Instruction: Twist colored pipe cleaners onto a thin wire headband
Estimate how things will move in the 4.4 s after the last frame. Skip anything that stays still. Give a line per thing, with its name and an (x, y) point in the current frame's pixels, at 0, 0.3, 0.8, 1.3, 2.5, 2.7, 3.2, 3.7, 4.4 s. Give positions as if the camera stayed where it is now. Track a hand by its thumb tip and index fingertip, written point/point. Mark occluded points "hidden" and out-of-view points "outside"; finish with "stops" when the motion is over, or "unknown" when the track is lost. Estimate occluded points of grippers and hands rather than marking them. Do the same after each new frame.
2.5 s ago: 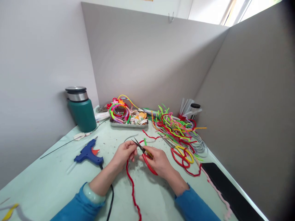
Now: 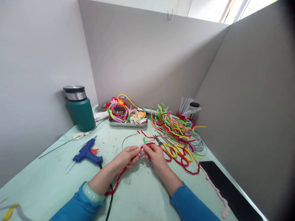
long red pipe cleaner: (122, 172) (143, 151) (147, 145) (149, 146) (158, 136) (157, 137) (161, 138) (165, 141) (164, 143)
left hand: (142, 148)/(142, 154) (143, 152)/(144, 157) (142, 151)/(143, 156) (143, 153)/(144, 157) (145, 153)/(146, 156) (144, 152)/(145, 155) (144, 153)/(145, 157) (143, 152)/(144, 156) (141, 148)/(144, 155)
right hand: (145, 145)/(144, 150) (155, 139)/(155, 145) (143, 147)/(142, 149) (152, 141)/(153, 148) (149, 143)/(151, 149) (149, 144)/(151, 150) (149, 143)/(153, 151) (144, 147)/(144, 150) (144, 148)/(144, 152)

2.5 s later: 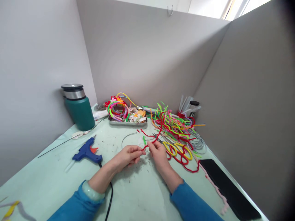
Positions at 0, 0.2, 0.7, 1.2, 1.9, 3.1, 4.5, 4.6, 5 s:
long red pipe cleaner: (158, 135) (157, 135) (161, 137) (165, 140) (163, 142) (157, 137) (143, 130) stops
pliers with red and yellow handles: (167, 147) (167, 147) (167, 147) (167, 147) (167, 147) (167, 147) (160, 148) (153, 148) (153, 148)
red-handled scissors: (178, 151) (178, 151) (178, 151) (178, 151) (178, 151) (178, 151) (178, 151) (178, 151) (170, 151)
left hand: (144, 152)/(145, 155) (144, 151)/(145, 154) (144, 151)/(145, 155) (143, 150)/(144, 155) (141, 147)/(144, 154) (143, 149)/(142, 153) (139, 144)/(139, 146) stops
right hand: (149, 142)/(150, 148) (149, 143)/(151, 149) (149, 142)/(153, 149) (144, 146)/(144, 148) (144, 146)/(144, 150) (145, 145)/(146, 151) (171, 148)/(170, 150) (171, 148)/(169, 150) (174, 152)/(173, 148)

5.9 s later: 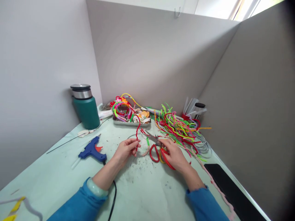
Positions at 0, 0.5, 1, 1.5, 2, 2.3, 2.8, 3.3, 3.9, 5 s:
red-handled scissors: (162, 146) (156, 150) stops
right hand: (163, 150)/(158, 141) (160, 154)/(154, 145) stops

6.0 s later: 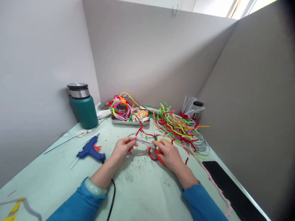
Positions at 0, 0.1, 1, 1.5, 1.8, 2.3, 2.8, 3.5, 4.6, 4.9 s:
long red pipe cleaner: (142, 126) (141, 126) (142, 126) (141, 126) (146, 125) (154, 131) (154, 130) (155, 129) (166, 141) (167, 140)
red-handled scissors: (155, 147) (155, 147) (155, 148) (159, 145) (167, 143) (169, 149) (165, 143) (168, 139) (178, 143) (178, 143)
left hand: (137, 141)/(138, 141) (137, 141)/(138, 141) (137, 141)/(138, 142) (136, 139)/(137, 139) (138, 139)/(138, 140) (141, 145)/(142, 146) (140, 143)/(140, 144) (139, 142)/(140, 143) (145, 147)/(145, 151) (146, 149)/(146, 153)
right hand: (159, 152)/(153, 143) (159, 152)/(152, 143) (160, 152)/(153, 144) (163, 148)/(159, 140) (168, 146)/(168, 138) (143, 144)/(139, 141) (164, 138)/(164, 139) (167, 142)/(167, 142) (146, 143)/(146, 148) (149, 142)/(151, 150)

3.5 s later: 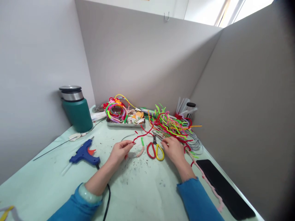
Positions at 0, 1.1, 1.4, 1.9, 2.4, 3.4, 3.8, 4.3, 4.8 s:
long red pipe cleaner: (150, 130) (161, 141) (161, 140) (160, 139) (155, 135) (150, 135) (150, 138) (150, 138) (153, 143)
red-handled scissors: (163, 140) (172, 143) stops
left hand: (135, 144)/(135, 144) (140, 149)/(140, 152) (141, 150)/(142, 155) (141, 151)/(141, 156) (140, 151)/(139, 157) (141, 152)/(140, 157) (142, 152)/(140, 158) (142, 152)/(144, 156) (140, 150)/(138, 155)
right hand: (162, 143)/(163, 143) (141, 145)/(141, 150) (144, 143)/(146, 151) (147, 141)/(147, 147) (143, 145)/(145, 151) (144, 144)/(141, 148) (143, 145)/(142, 149) (143, 145)/(144, 150) (141, 146)/(144, 152)

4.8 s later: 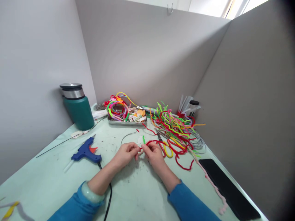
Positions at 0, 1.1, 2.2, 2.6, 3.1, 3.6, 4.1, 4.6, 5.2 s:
long red pipe cleaner: (154, 141) (152, 139) (145, 146) (146, 146) (142, 149) (129, 169) (127, 174) (127, 169) (146, 139)
left hand: (142, 148)/(140, 153) (143, 154)/(138, 163) (143, 150)/(142, 155) (144, 151)/(143, 156) (144, 153)/(143, 158) (143, 150)/(143, 154) (144, 150)/(142, 155) (144, 151)/(144, 153) (140, 146)/(141, 151)
right hand: (143, 144)/(146, 151) (144, 143)/(149, 151) (155, 137)/(151, 141) (158, 136)/(153, 141) (158, 136)/(155, 141) (145, 143)/(142, 147) (146, 143)/(148, 151) (155, 138)/(152, 144) (161, 135)/(160, 133)

